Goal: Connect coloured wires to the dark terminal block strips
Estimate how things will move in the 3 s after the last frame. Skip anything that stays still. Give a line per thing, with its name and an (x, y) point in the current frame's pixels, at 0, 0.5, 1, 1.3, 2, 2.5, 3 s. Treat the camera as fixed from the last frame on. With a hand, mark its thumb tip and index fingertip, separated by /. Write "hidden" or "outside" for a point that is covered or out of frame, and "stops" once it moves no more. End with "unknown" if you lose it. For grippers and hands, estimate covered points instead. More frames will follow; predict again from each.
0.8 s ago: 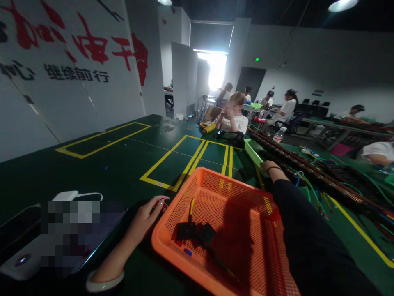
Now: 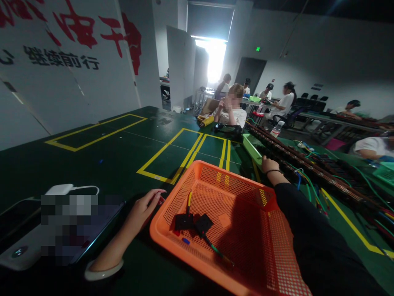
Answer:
orange plastic basket: (225, 229) (225, 229) (225, 229) (225, 229) (225, 229) (239, 244) (223, 241)
light green plastic basket: (254, 150) (262, 162) (268, 169) (270, 172) (277, 186) (284, 192) (253, 171)
left hand: (161, 195)/(166, 193) (161, 197)/(167, 194) (161, 197)/(167, 195) (162, 196)/(167, 194) (163, 197)/(167, 195) (165, 195)/(169, 195) (166, 200)/(178, 191)
right hand: (265, 163)/(265, 158) (280, 179)/(277, 176) (291, 192)/(288, 188) (298, 199)/(292, 192) (314, 220)/(308, 211) (300, 197)/(292, 187) (250, 171)/(255, 174)

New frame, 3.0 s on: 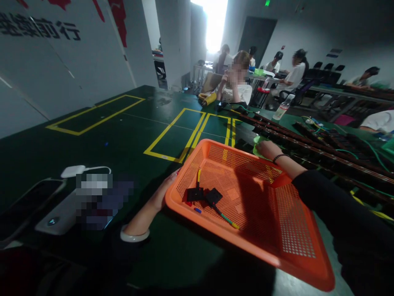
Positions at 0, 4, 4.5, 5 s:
light green plastic basket: (259, 146) (149, 135) stops
right hand: (256, 147)/(260, 150) (220, 227)/(206, 223) (233, 240)/(217, 235) (303, 255)/(280, 223)

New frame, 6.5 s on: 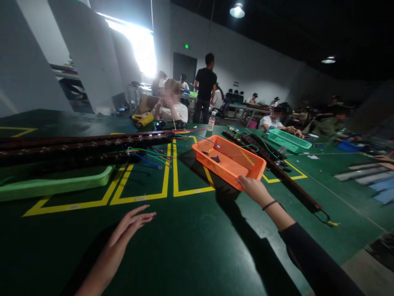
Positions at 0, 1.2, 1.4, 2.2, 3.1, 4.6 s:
orange plastic basket: (228, 160) (237, 157) stops
light green plastic basket: (52, 183) (52, 183) (52, 183) hidden (7, 191) outside
left hand: (140, 217)/(146, 207) (129, 217)/(125, 206) (124, 210)/(116, 198) unknown
right hand: (239, 181)/(241, 182) (189, 209)/(195, 210) (193, 204)/(196, 207) stops

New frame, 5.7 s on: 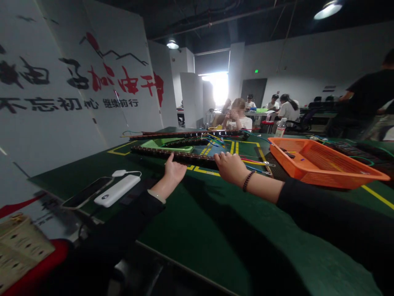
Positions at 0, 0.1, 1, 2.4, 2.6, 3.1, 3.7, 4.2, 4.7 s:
dark terminal strip with coloured wires: (194, 159) (197, 164) (191, 181) (185, 175) (185, 175) (187, 176) (185, 177) stops
left hand: (174, 152)/(182, 149) (178, 157)/(185, 154) (246, 214)/(256, 221) (248, 193)/(255, 201) (248, 193)/(255, 200) (246, 193)/(260, 203) (251, 197)/(260, 202) (250, 195)/(259, 201) (247, 194)/(258, 204)
right hand: (221, 163)/(219, 160) (223, 166)/(221, 164) (238, 198)/(238, 184) (251, 204)/(248, 202) (251, 205)/(247, 202) (254, 200)/(254, 205) (255, 193)/(260, 200) (259, 197)/(269, 207) (260, 196)/(267, 206)

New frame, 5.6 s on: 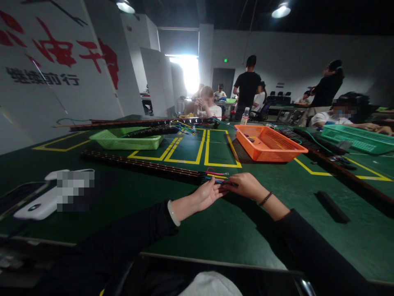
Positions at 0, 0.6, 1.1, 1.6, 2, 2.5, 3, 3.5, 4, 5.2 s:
left hand: (214, 177)/(225, 181) (222, 184)/(231, 192) (224, 184)/(230, 192) (218, 175)/(226, 182) (214, 174)/(222, 181) (214, 174)/(225, 182) stops
right hand: (225, 187)/(231, 188) (225, 184)/(230, 183) (222, 183)/(219, 172) (218, 179)/(220, 179) (220, 181)/(220, 183) (223, 180)/(224, 178) (223, 174)/(226, 180) (225, 174)/(233, 182) (225, 177)/(231, 184) (224, 184)/(230, 185)

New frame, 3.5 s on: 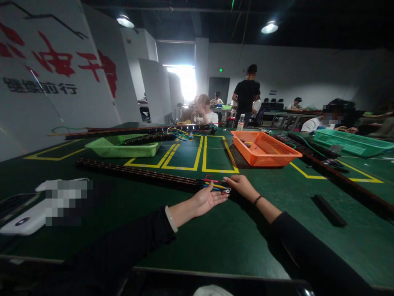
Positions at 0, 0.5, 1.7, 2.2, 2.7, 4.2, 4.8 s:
dark terminal strip with coloured wires: (145, 174) (145, 174) (145, 174) (144, 174) (143, 174) (155, 160) (154, 162)
left hand: (213, 181)/(225, 190) (213, 181)/(224, 189) (211, 180)/(223, 188) (216, 181)/(229, 198) (214, 180)/(225, 190) (213, 175)/(220, 181) (213, 177)/(221, 182)
right hand: (223, 180)/(232, 188) (223, 183)/(229, 190) (222, 190)/(229, 191) (220, 187)/(226, 181) (215, 185)/(219, 184) (218, 182)/(215, 182) (220, 177)/(225, 186)

